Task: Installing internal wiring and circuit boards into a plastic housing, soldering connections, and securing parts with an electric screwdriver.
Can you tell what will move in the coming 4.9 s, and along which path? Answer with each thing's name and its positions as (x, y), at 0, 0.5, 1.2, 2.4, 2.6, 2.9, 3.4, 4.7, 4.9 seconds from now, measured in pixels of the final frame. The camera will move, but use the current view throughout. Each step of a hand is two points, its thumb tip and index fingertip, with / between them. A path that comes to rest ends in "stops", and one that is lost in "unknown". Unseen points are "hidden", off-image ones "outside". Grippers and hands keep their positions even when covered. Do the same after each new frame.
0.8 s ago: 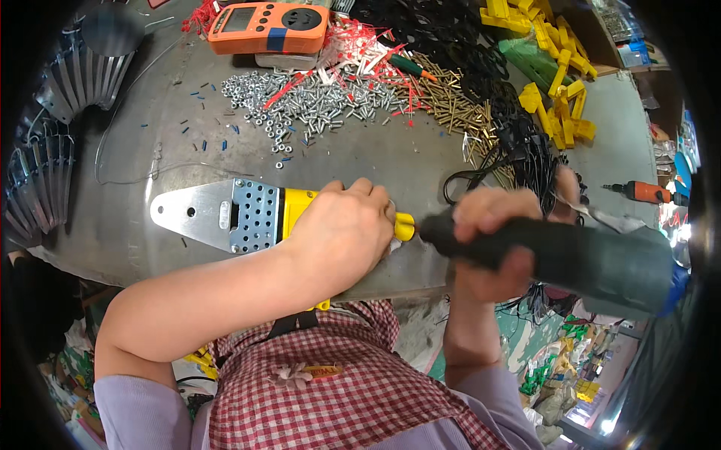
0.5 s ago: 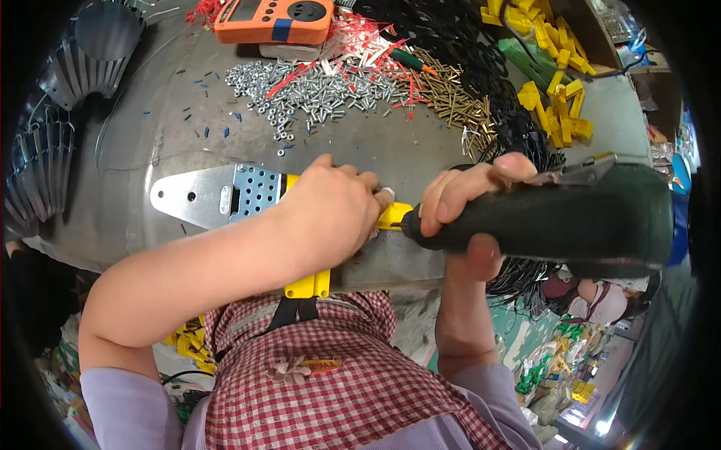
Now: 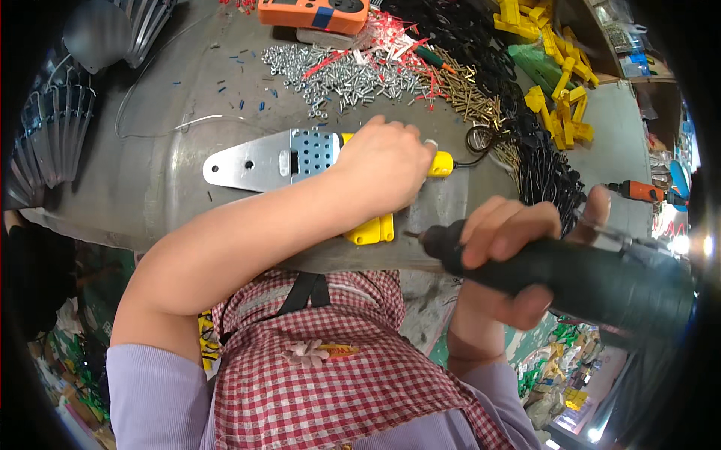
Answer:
yellow pipe welder with metal heating plate: (336, 157) (347, 179) (353, 186) (361, 253) (361, 249) (360, 251) (353, 232) (344, 221) (343, 224)
dark green electric screwdriver: (563, 276) (526, 273) (480, 307) (536, 185) (504, 180) (509, 187) (531, 181) (485, 216) (484, 219)
left hand: (410, 177)/(420, 150) (362, 208)/(386, 141) (330, 213)/(374, 158) (342, 253)/(378, 239) (337, 254)/(366, 241) (341, 260)/(371, 245) (325, 250)/(364, 200) (319, 221)/(313, 163) (292, 142)/(295, 127)
right hand: (556, 338)/(579, 196) (443, 329)/(473, 172) (416, 348)/(464, 187) (514, 269)/(538, 107) (460, 286)/(504, 97) (461, 268)/(467, 115) (598, 214)/(567, 129) (531, 213)/(518, 184) (530, 216)/(519, 184)

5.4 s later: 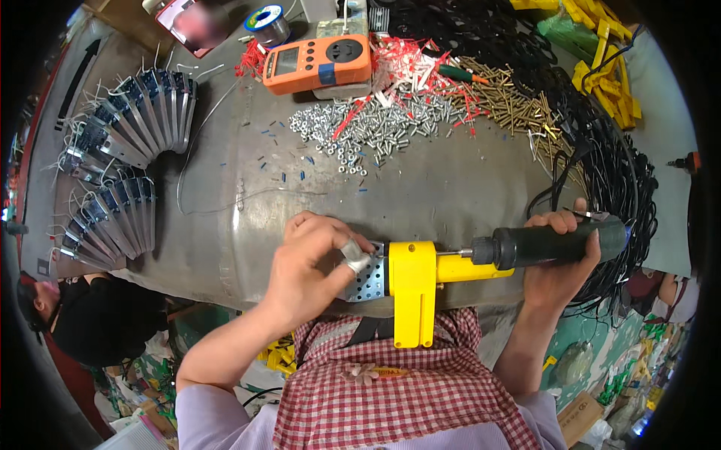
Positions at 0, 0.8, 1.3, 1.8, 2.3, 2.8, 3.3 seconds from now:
yellow pipe welder with metal heating plate: (399, 270) (400, 255) (402, 258) (397, 251) (392, 251) (401, 253) (398, 253)
dark green electric screwdriver: (546, 245) (546, 222) (544, 221) (565, 250) (553, 258) (559, 265) (555, 257)
left hand: (356, 262)/(350, 256) (363, 258)/(355, 246) (363, 256)/(367, 244) (381, 278)/(378, 212) (375, 278)/(365, 210) (381, 279)/(368, 206) (373, 278)/(364, 215)
right hand: (593, 235)/(580, 200) (598, 215)/(583, 186) (596, 206)/(581, 177) (617, 239)/(604, 201) (607, 248)/(592, 210) (615, 263)/(605, 223) (608, 253)/(599, 216)

